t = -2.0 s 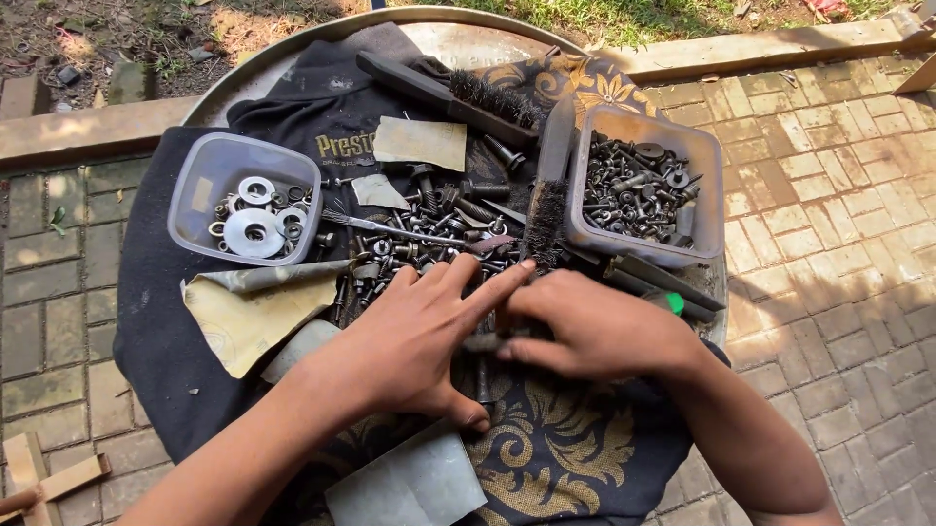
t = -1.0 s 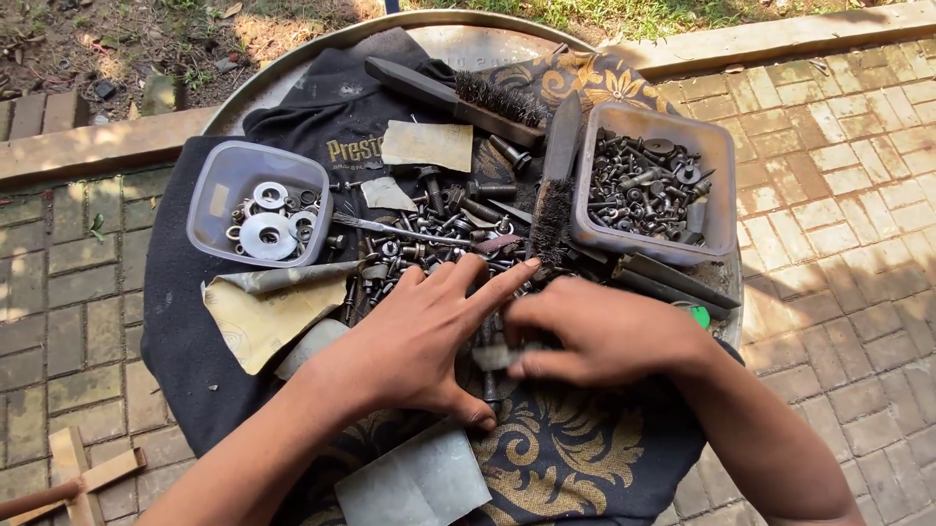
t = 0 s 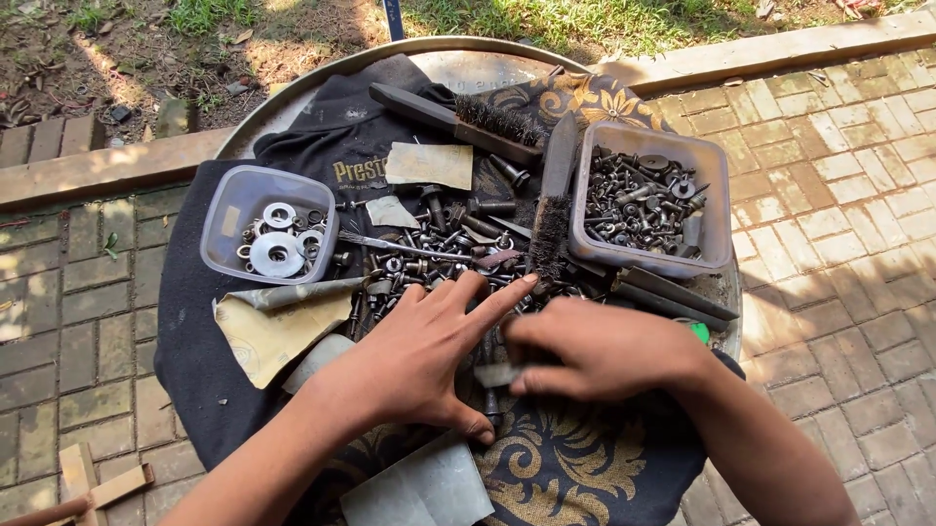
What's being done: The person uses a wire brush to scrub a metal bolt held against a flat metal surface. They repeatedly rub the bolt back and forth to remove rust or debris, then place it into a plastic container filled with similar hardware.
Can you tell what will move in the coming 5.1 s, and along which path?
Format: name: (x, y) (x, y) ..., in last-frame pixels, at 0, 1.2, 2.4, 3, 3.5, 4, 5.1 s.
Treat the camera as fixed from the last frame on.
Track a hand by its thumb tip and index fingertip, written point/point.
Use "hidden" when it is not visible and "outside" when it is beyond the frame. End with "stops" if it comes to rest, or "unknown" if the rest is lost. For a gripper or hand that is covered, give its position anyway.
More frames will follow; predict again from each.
left hand: (487, 445)/(529, 278) (489, 433)/(524, 284) (511, 445)/(532, 280) stops
right hand: (512, 394)/(532, 370) (516, 396)/(537, 374) (515, 403)/(532, 377) (516, 404)/(536, 378) (518, 376)/(537, 357) (520, 414)/(541, 386) (520, 382)/(538, 363)

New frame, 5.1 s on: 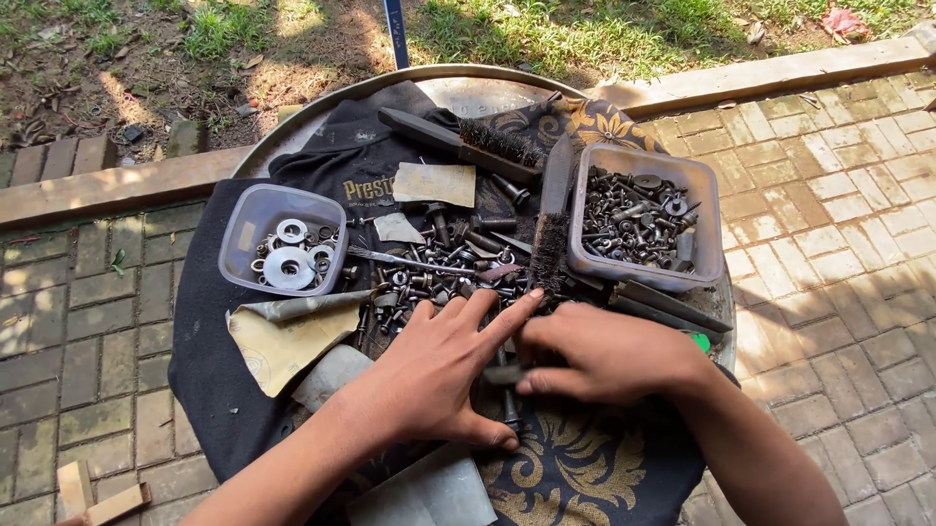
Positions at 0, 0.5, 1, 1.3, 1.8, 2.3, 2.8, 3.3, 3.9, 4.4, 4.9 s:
utility knife with green end cap: (585, 362) (583, 366) (584, 381) (584, 378) (587, 364) (579, 378) (593, 360) (585, 374) (587, 371) (589, 365) (597, 355)
right hand: (521, 392)/(539, 374) (523, 398)/(537, 381) (520, 425)/(539, 403) (519, 417)/(543, 393) (524, 397)/(541, 378) (514, 419)/(541, 396) (528, 397)/(550, 377) (527, 416)/(542, 396) (530, 415)/(546, 389) (531, 406)/(543, 382) (539, 396)/(552, 374)

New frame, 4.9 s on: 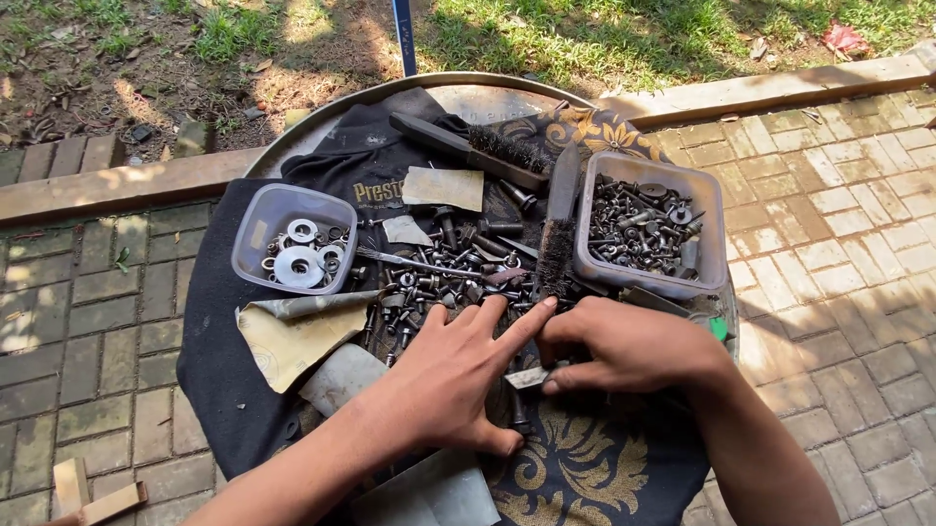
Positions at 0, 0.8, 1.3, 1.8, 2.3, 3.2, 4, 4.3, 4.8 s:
utility knife with green end cap: (603, 357) (605, 355) (588, 370) (591, 365) (609, 350) (576, 329) stops
long dark metal bolt: (518, 387) (512, 391) (513, 386) (512, 387) (507, 392) (506, 372) stops
left hand: (514, 446)/(551, 298) (515, 447)/(553, 295) (516, 442)/(552, 296) (514, 444)/(552, 296) (517, 448)/(555, 297) (513, 392)/(511, 327) (513, 377)/(513, 335) (511, 375)/(515, 333) (503, 350)/(493, 334)
right hand: (544, 396)/(557, 375) (541, 397)/(554, 376) (530, 421)/(539, 396) (536, 414)/(552, 388) (553, 395)/(561, 373) (518, 350)/(522, 330) (518, 342)/(538, 331) stops

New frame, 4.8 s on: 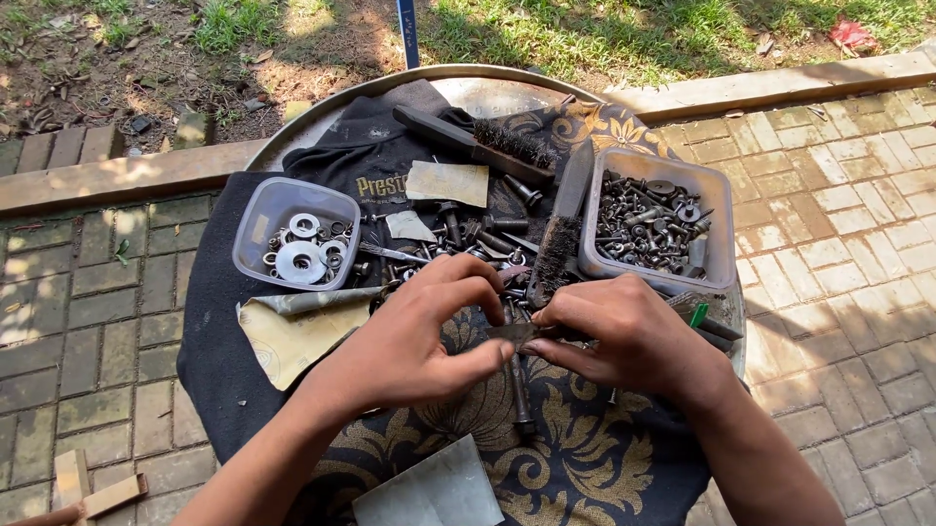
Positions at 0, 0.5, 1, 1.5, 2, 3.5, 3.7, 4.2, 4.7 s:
utility knife with green end cap: (585, 327) (571, 348) (581, 369) (574, 424) (577, 396) (566, 365) (569, 385) (566, 377) (570, 374)
long dark metal bolt: (519, 380) (519, 380) (519, 380) (519, 380) (519, 380) (519, 356) (520, 353) (514, 347) (516, 346)
left hand: (510, 350)/(499, 333) (472, 298)/(461, 306) (461, 387)/(455, 373) (484, 422)/(474, 389) (488, 425)/(476, 384) (484, 383)/(492, 366) (487, 380)/(497, 363) (483, 380)/(492, 360) (481, 378)/(489, 361)
right hand: (530, 345)/(545, 329) (529, 366)/(533, 361) (526, 390)/(535, 394) (549, 484)/(540, 462) (544, 449)/(557, 417) (532, 399)/(542, 399) (524, 407)/(527, 414) (505, 390)/(514, 383) (507, 384)/(518, 381)

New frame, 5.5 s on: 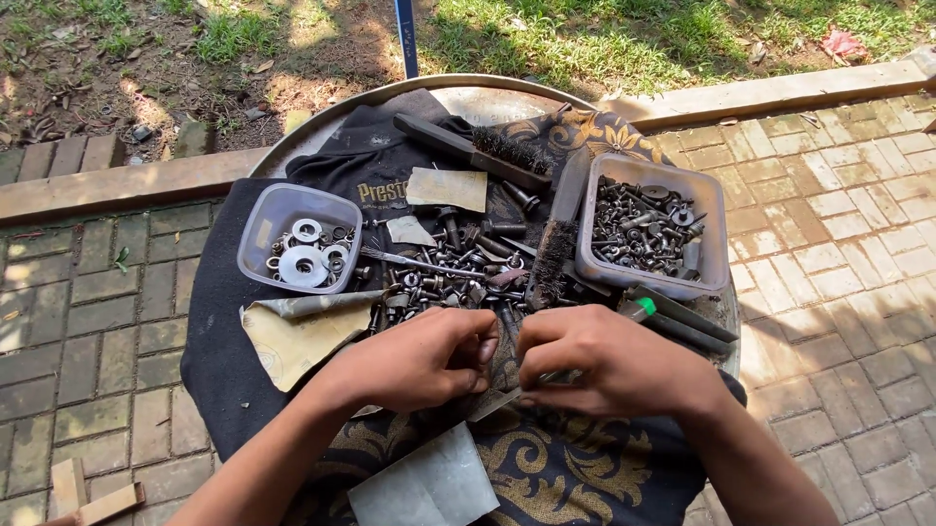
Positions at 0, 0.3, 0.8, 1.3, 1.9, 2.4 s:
utility knife with green end cap: (562, 367) (551, 364) (575, 355) (566, 362) (583, 311) (587, 307)
long dark metal bolt: (516, 348) (513, 348) (522, 359) (516, 352) (529, 370) (528, 383)
left hand: (478, 380)/(483, 364) (479, 378)/(488, 363) (477, 381)/(487, 363) (480, 385)/(484, 373) (525, 418)/(519, 322) (544, 441)/(535, 304)
right hand: (521, 390)/(528, 390) (506, 395)/(520, 397) (534, 378)/(556, 379) (519, 388)/(543, 385) (557, 305)/(549, 306) (553, 292)/(556, 302)

